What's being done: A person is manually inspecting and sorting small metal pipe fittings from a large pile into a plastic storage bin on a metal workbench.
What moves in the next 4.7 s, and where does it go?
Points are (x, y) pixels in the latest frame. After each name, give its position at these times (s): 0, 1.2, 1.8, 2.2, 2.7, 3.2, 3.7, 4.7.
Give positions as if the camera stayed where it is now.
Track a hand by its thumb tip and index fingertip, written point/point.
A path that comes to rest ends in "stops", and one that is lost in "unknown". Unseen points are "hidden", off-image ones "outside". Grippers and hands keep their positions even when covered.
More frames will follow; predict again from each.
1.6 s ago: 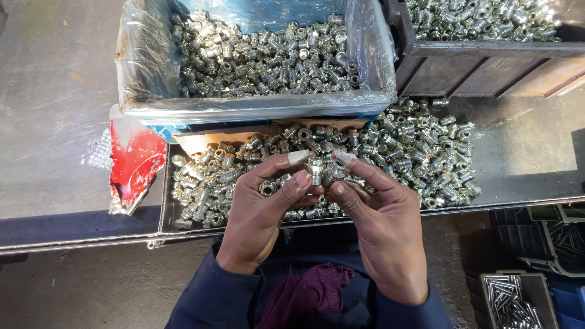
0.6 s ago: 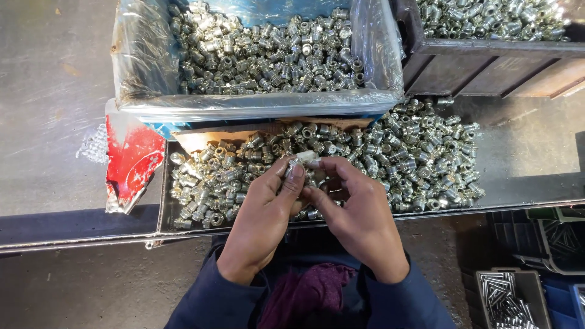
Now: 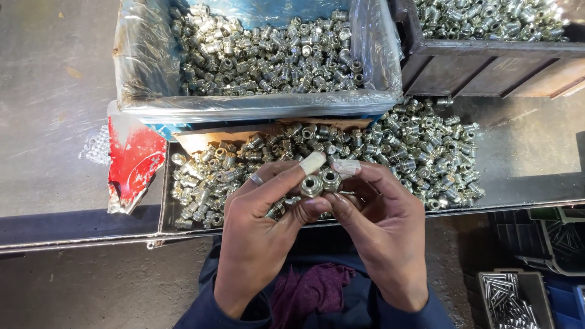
silver metal pipe fitting: hidden hidden hidden hidden hidden (341, 180) (358, 180) (353, 188)
left hand: (325, 206)/(310, 166) (311, 191)/(315, 159) (313, 193)/(323, 179) (314, 190)/(323, 173) (294, 164)/(284, 127) (340, 77)/(329, 39) (349, 89)/(328, 66) (341, 90)/(323, 76)
right hand: (331, 199)/(341, 175) (336, 195)/(339, 164) (330, 202)/(332, 164) (330, 198)/(334, 161) (293, 208)/(295, 173) (326, 187)/(334, 168) (360, 192)/(359, 155) (363, 202)/(358, 165)

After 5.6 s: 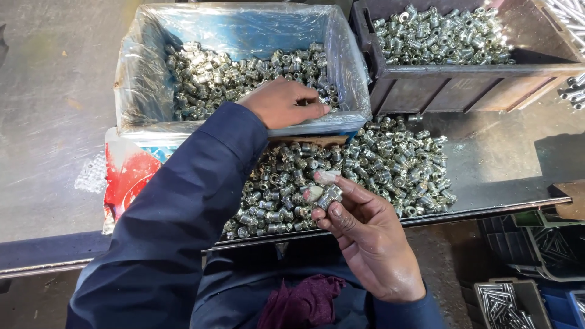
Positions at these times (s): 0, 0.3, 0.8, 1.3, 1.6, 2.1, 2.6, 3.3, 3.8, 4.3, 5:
silver metal pipe fitting: (329, 196) (328, 184) (328, 181) (328, 179) (313, 190) (317, 190) (313, 193) (312, 186) (311, 185) (311, 184) hidden
silver metal pipe fitting: hidden hidden hidden hidden (278, 191) (296, 196) (292, 196) (293, 188) (292, 188) (295, 184) hidden
left hand: (330, 109)/(319, 110) (325, 110)/(306, 114) (321, 168)/(306, 180) (273, 194)/(285, 184) (281, 192)/(294, 177) (304, 212)/(296, 182) (295, 209)/(295, 178) (288, 200)/(293, 174) (290, 197)/(295, 174) (288, 188)/(293, 169) (275, 174)/(284, 159)
right hand: (332, 207)/(321, 176) (332, 193)/(324, 167) (312, 188)/(315, 145) (317, 188)/(320, 168) (302, 202)/(309, 178) (310, 205)/(317, 171) (314, 212)/(322, 180) (312, 201)/(314, 174) (310, 201)/(312, 174) (316, 193)/(315, 168) (279, 212)/(287, 183)

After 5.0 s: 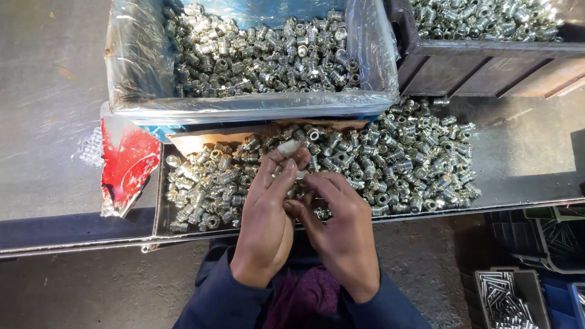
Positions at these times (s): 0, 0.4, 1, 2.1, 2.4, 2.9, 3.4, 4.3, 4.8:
silver metal pipe fitting: hidden hidden (313, 184) (308, 196) (313, 198) (322, 189) (319, 186) (317, 190) (314, 188)
silver metal pipe fitting: hidden (308, 178) (332, 174) (328, 189) (337, 190) (340, 184) (338, 182) (336, 188) (333, 187)
left hand: (290, 164)/(300, 146) (299, 187)/(303, 151) (318, 196)/(313, 173) (331, 211)/(323, 182) (333, 220)/(324, 182) (316, 201)/(322, 175) (315, 200)/(318, 164) (311, 199)/(317, 167) (311, 196)/(314, 168)
right hand: (293, 205)/(302, 174) (314, 187)/(322, 168) (330, 183)/(345, 168) (331, 207)/(342, 168) (330, 211)/(340, 174) (337, 200)/(340, 167) (337, 201)/(341, 166) (342, 200)/(341, 174) (334, 202)/(337, 174)

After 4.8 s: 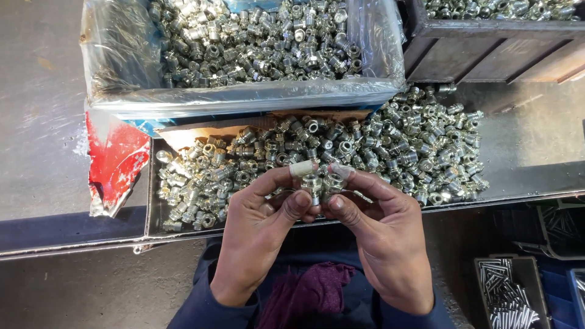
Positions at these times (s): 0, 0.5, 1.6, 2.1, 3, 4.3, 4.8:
silver metal pipe fitting: hidden hidden hidden hidden hidden (315, 198) (325, 209)
silver metal pipe fitting: hidden hidden hidden hidden hidden (355, 190) (344, 201)
silver metal pipe fitting: hidden hidden hidden hidden hidden (280, 220) (279, 236)
left hand: (309, 197)/(312, 166) (276, 116)/(276, 96) (308, 67)/(304, 81) (306, 70)/(310, 70) (290, 158)/(325, 152) (320, 214)/(310, 174) (338, 228)/(323, 195)
right hand: (334, 202)/(337, 171) (355, 123)/(352, 99) (308, 72)/(301, 82) (317, 63)/(336, 87) (262, 132)/(295, 149) (372, 188)/(357, 169) (340, 220)/(346, 185)

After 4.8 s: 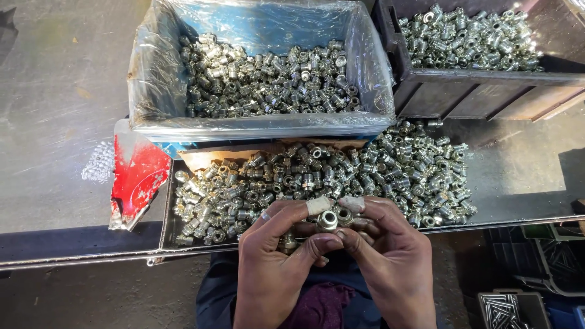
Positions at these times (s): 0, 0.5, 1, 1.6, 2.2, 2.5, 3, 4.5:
silver metal pipe fitting: (327, 220) (323, 214) (321, 212) (317, 210) (314, 206) (308, 197) hidden hidden
silver metal pipe fitting: (344, 217) (341, 217) (339, 216) (336, 211) (333, 208) (325, 200) hidden hidden
silver metal pipe fitting: (288, 243) (287, 230) (283, 226) (280, 223) (279, 222) (276, 211) hidden (309, 200)
silver metal pipe fitting: hidden hidden hidden hidden hidden hidden (311, 204) (337, 205)
left hand: (338, 237)/(326, 208) (326, 229)/(326, 199) (319, 223)/(319, 190) (313, 218)/(315, 189) (313, 219)/(316, 194) (304, 196)/(308, 186) (288, 190)/(294, 168) (318, 212)/(315, 180)
right hand: (341, 233)/(345, 203) (339, 234)/(344, 206) (345, 226)/(345, 202) (338, 224)/(340, 197) (331, 227)/(336, 197) (337, 206)/(332, 189) (300, 220)/(307, 192) (340, 204)/(342, 196)

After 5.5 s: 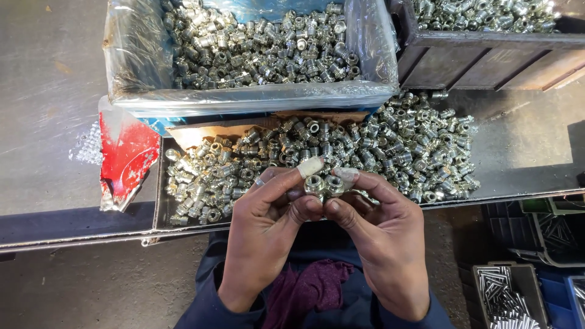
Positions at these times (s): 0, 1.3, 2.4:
left hand: (320, 200)/(317, 163) (312, 197)/(313, 160) (310, 78)/(301, 99)
right hand: (332, 205)/(338, 175) (333, 204)/(339, 173) (308, 72)/(333, 92)

